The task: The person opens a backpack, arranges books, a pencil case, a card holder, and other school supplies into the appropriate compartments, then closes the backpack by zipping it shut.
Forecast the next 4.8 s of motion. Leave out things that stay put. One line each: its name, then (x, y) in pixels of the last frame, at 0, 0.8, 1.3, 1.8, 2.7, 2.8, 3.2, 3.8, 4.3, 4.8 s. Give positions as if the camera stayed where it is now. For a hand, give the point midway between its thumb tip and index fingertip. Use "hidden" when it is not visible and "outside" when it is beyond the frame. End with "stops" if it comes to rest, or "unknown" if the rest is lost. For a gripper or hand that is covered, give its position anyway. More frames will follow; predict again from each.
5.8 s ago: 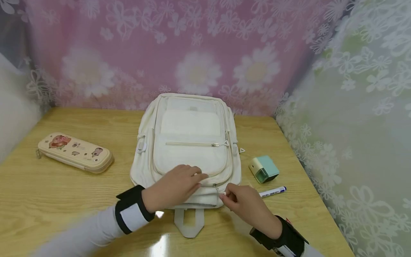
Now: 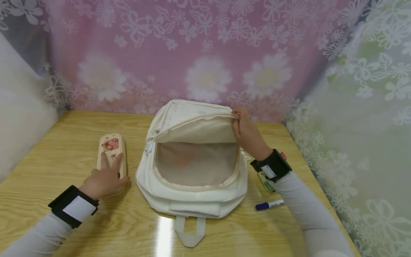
beige cartoon pencil case: (112, 162) (105, 150) (128, 160) (166, 177) (204, 140) (205, 139) (205, 136) hidden hidden hidden
mint green pencil sharpener: (266, 183) (266, 183) (266, 183) (266, 183) (266, 183) (266, 183) (266, 183) hidden hidden (268, 173)
left hand: (129, 167) (119, 157) (126, 179) (157, 192) (191, 133) (188, 124) (195, 130) (192, 151) (184, 154) (187, 146)
right hand: (236, 118) (228, 130) (229, 121) (229, 117) (229, 118) (229, 118) (231, 121) (235, 140) (243, 162) (272, 170)

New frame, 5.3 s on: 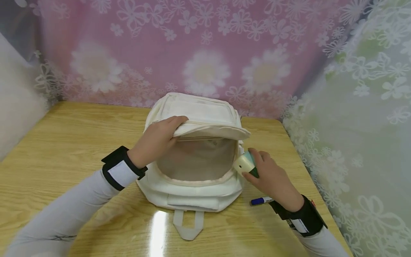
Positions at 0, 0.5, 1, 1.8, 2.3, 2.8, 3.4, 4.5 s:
mint green pencil sharpener: (247, 164) (199, 159) (206, 160) hidden hidden hidden hidden hidden
left hand: (185, 127) (188, 128) (191, 139) (181, 165) (158, 127) (153, 134) (155, 184) (191, 194)
right hand: (249, 161) (201, 155) (209, 158) (216, 159) (182, 129) (175, 129) unknown

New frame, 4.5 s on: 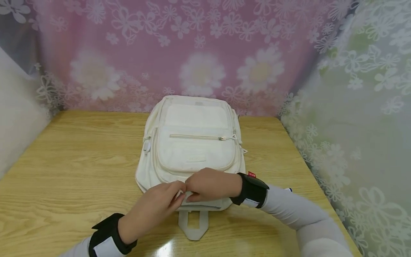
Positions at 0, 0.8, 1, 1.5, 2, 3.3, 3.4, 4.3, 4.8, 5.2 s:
left hand: (188, 193) (182, 182) (181, 182) (181, 184) (180, 186) (181, 169) (181, 168) (192, 176) (186, 173) (187, 173)
right hand: (193, 198) (198, 198) (213, 189) (249, 157) (241, 128) (230, 183) (221, 186) (191, 186) (203, 168) (199, 157)

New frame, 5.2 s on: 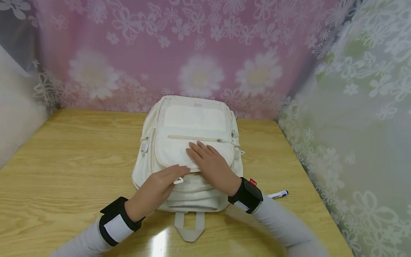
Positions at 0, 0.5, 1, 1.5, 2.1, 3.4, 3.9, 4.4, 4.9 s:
white marker with blue cap: (275, 196) (275, 196) (275, 196) (275, 196) (275, 196) (202, 140) hidden hidden hidden
left hand: (185, 174) (157, 161) (157, 129) (168, 126) (185, 146) (192, 130) (195, 129) (193, 134) (185, 164)
right hand: (197, 158) (201, 155) (203, 149) (206, 149) (252, 160) (206, 144) unknown

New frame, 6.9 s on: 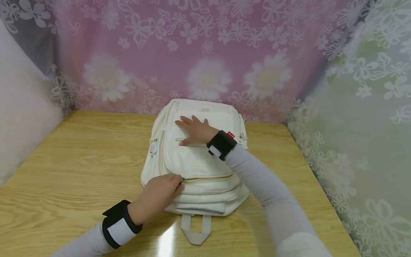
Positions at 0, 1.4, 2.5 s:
left hand: (185, 186) (179, 170) (178, 169)
right hand: (182, 134) (191, 193) (254, 168)

